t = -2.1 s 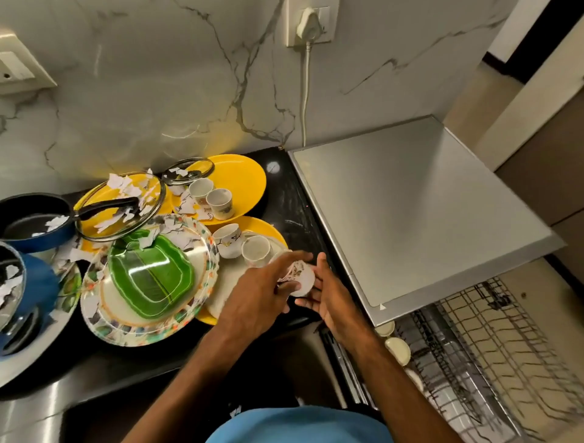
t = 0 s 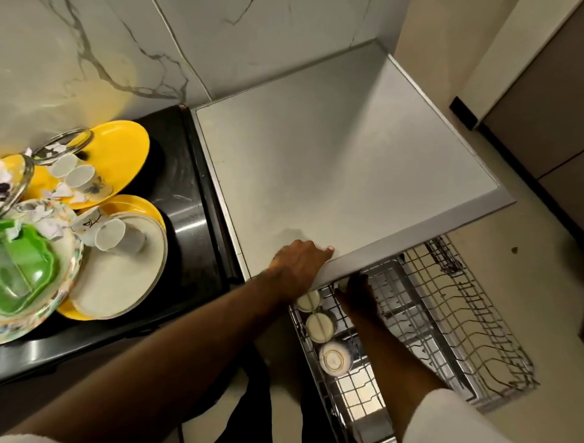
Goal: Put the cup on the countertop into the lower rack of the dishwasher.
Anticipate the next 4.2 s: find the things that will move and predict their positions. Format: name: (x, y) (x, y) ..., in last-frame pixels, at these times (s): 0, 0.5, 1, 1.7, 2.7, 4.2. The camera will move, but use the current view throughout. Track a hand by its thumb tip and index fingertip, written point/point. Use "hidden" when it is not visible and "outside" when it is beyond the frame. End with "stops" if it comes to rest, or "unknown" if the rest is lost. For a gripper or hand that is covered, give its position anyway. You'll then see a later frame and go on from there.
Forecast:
small white cup with faint print: (120, 237) (120, 237) (120, 237) (120, 237) (132, 233) (361, 329)
left hand: (313, 260)/(332, 240) (311, 265)/(332, 234) (311, 263)/(334, 236) (254, 291)/(262, 251) (138, 255)/(143, 251) (346, 325)/(345, 340)

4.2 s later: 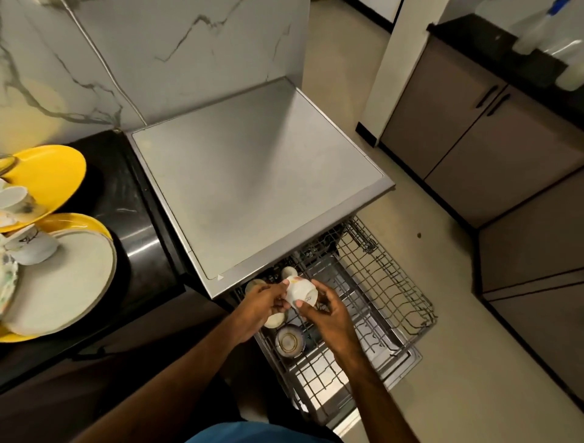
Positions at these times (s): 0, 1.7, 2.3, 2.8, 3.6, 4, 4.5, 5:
small white cup with black print: (30, 245) (30, 245) (30, 245) (30, 245) (30, 245) (30, 245) (30, 236) (141, 237)
left hand: (287, 287)/(288, 299) (272, 312)/(272, 303) (275, 297)/(280, 278) (209, 298)/(211, 276) (65, 268)/(58, 248) (46, 256)/(39, 240) (35, 247)/(41, 240) (130, 220)/(138, 212)
right hand: (298, 305)/(313, 281) (291, 286)/(294, 289) (292, 292)/(291, 273) (225, 287)/(225, 267) (73, 281)/(78, 256) (37, 271)/(45, 247) (45, 266)/(56, 242) (132, 262)/(151, 216)

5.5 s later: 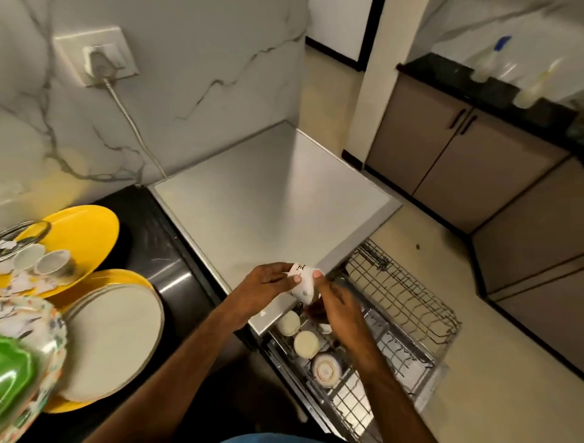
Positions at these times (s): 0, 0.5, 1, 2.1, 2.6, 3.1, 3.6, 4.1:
small white cup with black print: (304, 282) (343, 314) (347, 322) (337, 337) stops
left hand: (298, 278)/(301, 271) (340, 293)/(342, 307) (330, 323)/(325, 307) (323, 329)/(318, 312) (324, 328)/(317, 309) (312, 317)/(306, 296) (239, 319)/(233, 298) (147, 315)/(144, 296)
right hand: (318, 276)/(310, 286) (340, 332)/(350, 297) (340, 334)/(353, 311) (336, 350)/(346, 328) (338, 345)/(348, 323) (329, 306)/(333, 283) (242, 314)/(244, 286) (159, 313)/(165, 283)

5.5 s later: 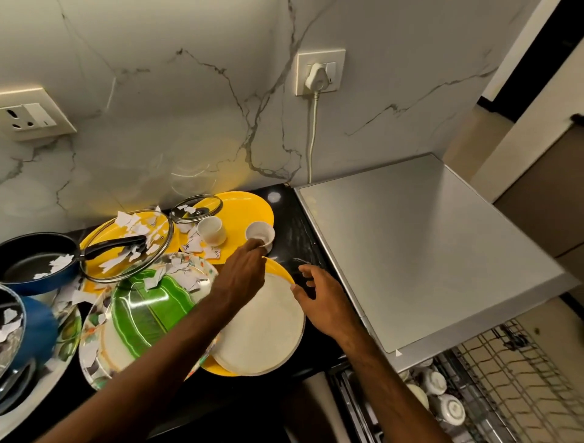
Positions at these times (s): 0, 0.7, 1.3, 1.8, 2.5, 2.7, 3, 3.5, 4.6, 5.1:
small white cup with blue flowers: (259, 237) (435, 306) (378, 300) (289, 298) (307, 300) (328, 307) (381, 319) (495, 360) (476, 442) (462, 435)
left hand: (262, 265)/(264, 255) (434, 336)/(446, 316) (390, 321)/(380, 306) (294, 318)/(288, 314) (310, 334)/(300, 314) (324, 329)/(319, 315) (380, 331)/(376, 318) (499, 362)/(482, 365) (481, 424)/(468, 400) (463, 421)/(453, 410)
right hand: (292, 285)/(299, 266) (424, 321)/(436, 305) (382, 322)/(391, 290) (285, 320)/(289, 287) (304, 322)/(309, 289) (322, 328)/(333, 300) (382, 337)/(391, 313) (509, 379)/(520, 361) outside/(486, 431) outside/(473, 429)

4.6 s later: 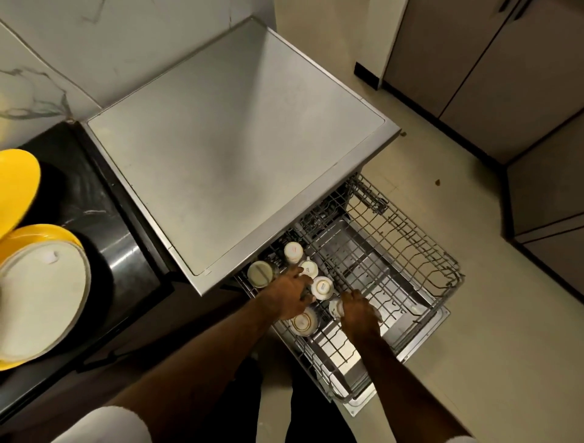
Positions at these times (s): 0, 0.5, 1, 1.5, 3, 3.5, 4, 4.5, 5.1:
small white cup: outside outside outside outside outside outside outside (7, 238) (110, 237)
left hand: (312, 299)/(310, 281) (302, 301)/(300, 294) (305, 299)/(303, 291) (253, 260)/(253, 233) outside outside outside outside/(15, 265) (105, 251)/(121, 234)
right hand: (343, 321)/(345, 295) (338, 316)/(340, 297) (340, 309)/(343, 292) (272, 267)/(277, 246) (84, 236)/(89, 230) (81, 239)/(86, 230) (69, 241)/(74, 224) (22, 264)/(28, 211) (109, 261)/(139, 214)

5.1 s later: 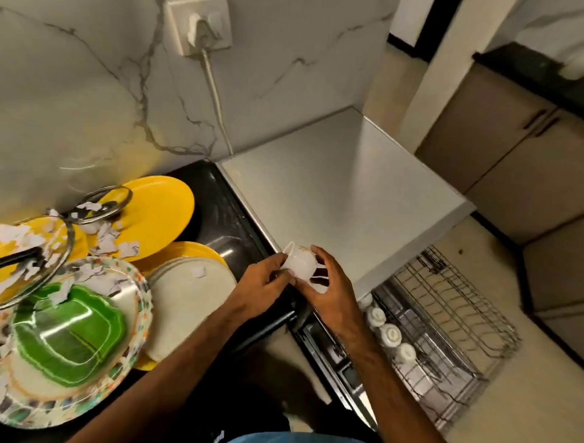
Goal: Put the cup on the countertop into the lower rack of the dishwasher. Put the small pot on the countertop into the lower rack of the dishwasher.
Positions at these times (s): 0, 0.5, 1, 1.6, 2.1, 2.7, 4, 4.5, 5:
small white cup: (300, 262) (390, 306) (433, 365) (404, 387) (389, 389) (395, 396) hidden hidden hidden
left hand: (289, 273)/(295, 261) (375, 311)/(377, 302) (394, 368)/(395, 334) (374, 371)/(381, 334) (362, 377)/(366, 335) (385, 364)/(389, 326) (186, 325)/(158, 297) (139, 336)/(116, 313) (83, 301)/(60, 287)
right hand: (294, 282)/(314, 247) (390, 314)/(393, 292) (420, 372)/(429, 355) (397, 401)/(408, 374) (380, 397)/(395, 379) (389, 382)/(392, 363) (181, 309)/(178, 280) (143, 313)/(144, 288) (85, 306)/(84, 276)

